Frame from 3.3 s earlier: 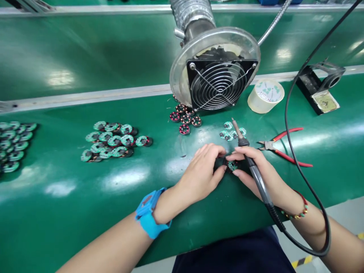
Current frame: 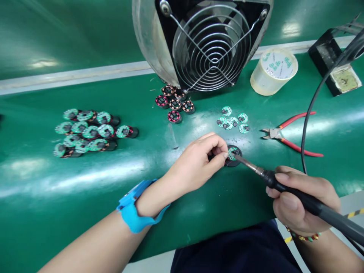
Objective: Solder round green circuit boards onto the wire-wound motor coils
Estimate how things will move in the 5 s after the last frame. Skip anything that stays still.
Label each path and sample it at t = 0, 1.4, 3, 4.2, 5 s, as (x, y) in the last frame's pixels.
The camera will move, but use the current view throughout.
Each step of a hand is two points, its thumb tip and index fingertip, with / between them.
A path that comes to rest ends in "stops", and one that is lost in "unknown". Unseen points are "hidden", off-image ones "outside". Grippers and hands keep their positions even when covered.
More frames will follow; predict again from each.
soldering iron: hidden (251, 173) hidden hidden (248, 160)
left hand: (222, 153)/(224, 158) (227, 155)/(226, 163) (223, 152)/(223, 159) (222, 152)/(222, 160) (216, 160)/(217, 162)

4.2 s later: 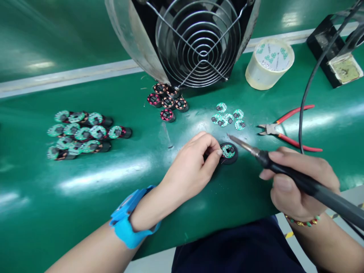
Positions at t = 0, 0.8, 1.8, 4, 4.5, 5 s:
soldering iron: hidden (243, 157) (250, 167) hidden (281, 180) (284, 165)
left hand: (217, 150)/(217, 158) (211, 158)/(212, 160) (218, 154)/(222, 161) (215, 152)/(219, 160) stops

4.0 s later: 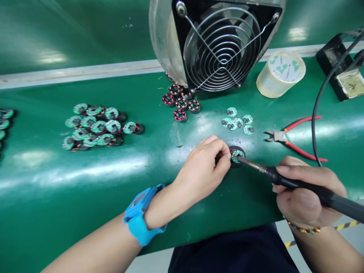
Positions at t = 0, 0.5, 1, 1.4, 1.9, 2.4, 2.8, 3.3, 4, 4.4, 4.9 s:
soldering iron: hidden (293, 186) (296, 171) (257, 155) (257, 156) (255, 155) (257, 158) (257, 162) (256, 162) (258, 160) (263, 155)
wire-wound motor coil: (220, 158) (219, 157) (220, 158) (220, 158) (226, 155) (232, 153) (230, 154) (234, 160) stops
left hand: (223, 154)/(227, 162) (223, 155)/(227, 162) (224, 154)/(226, 162) (222, 156)/(226, 162) (225, 156)/(233, 162) (221, 160)/(231, 167) (224, 151)/(230, 154) (225, 153)/(229, 158) (221, 154)/(225, 161) (223, 155)/(227, 159) (223, 154)/(227, 159)

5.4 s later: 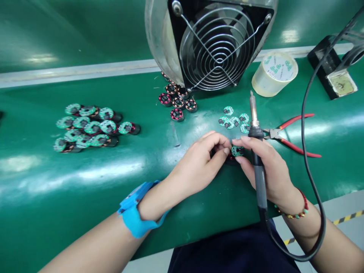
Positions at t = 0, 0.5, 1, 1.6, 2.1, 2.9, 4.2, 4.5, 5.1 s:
soldering iron: (257, 154) (268, 156) (278, 160) (264, 164) (261, 162) (267, 159) hidden hidden (281, 210)
round green circuit board: (237, 151) (244, 154) (248, 161) (239, 162) (235, 158) hidden (228, 156) stops
wire-wound motor coil: (231, 157) (232, 155) (235, 153) (233, 161) (232, 158) hidden (224, 154) stops
left hand: (225, 150)/(229, 152) (236, 159)/(237, 156) (239, 155)/(246, 145) (240, 151)/(254, 152) (234, 158)/(238, 149) (236, 163)/(247, 154) (226, 155)/(230, 148) stops
right hand: (239, 159)/(238, 139) (245, 164)/(251, 141) (247, 171)/(259, 153) (238, 168)/(241, 153) (237, 168)/(239, 151) (245, 163)/(247, 145) unknown

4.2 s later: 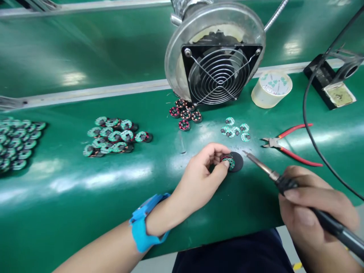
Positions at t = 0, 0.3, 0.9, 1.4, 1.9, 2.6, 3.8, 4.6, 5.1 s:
soldering iron: hidden hidden (276, 215) (277, 209) (289, 178) (292, 177) hidden hidden (297, 152)
left hand: (226, 162)/(230, 155) (225, 163)/(231, 157) (225, 163)/(231, 157) (226, 163)/(230, 157) (223, 158)/(227, 151) (156, 129)/(152, 117) (148, 134)/(129, 105) (135, 134)/(131, 115) (133, 130)/(132, 117)

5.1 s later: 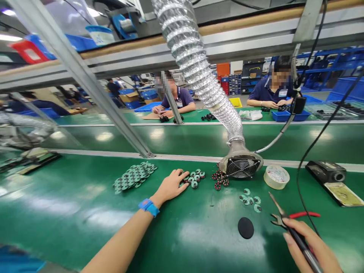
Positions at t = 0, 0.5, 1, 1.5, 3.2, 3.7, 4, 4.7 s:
soldering iron: (292, 230) (292, 214) (281, 213) (290, 213) (290, 212) (292, 214) stops
right hand: (286, 231)/(283, 217) (278, 208)/(278, 193) (273, 214)/(272, 198) (278, 214)/(278, 198) (279, 211)/(281, 198) stops

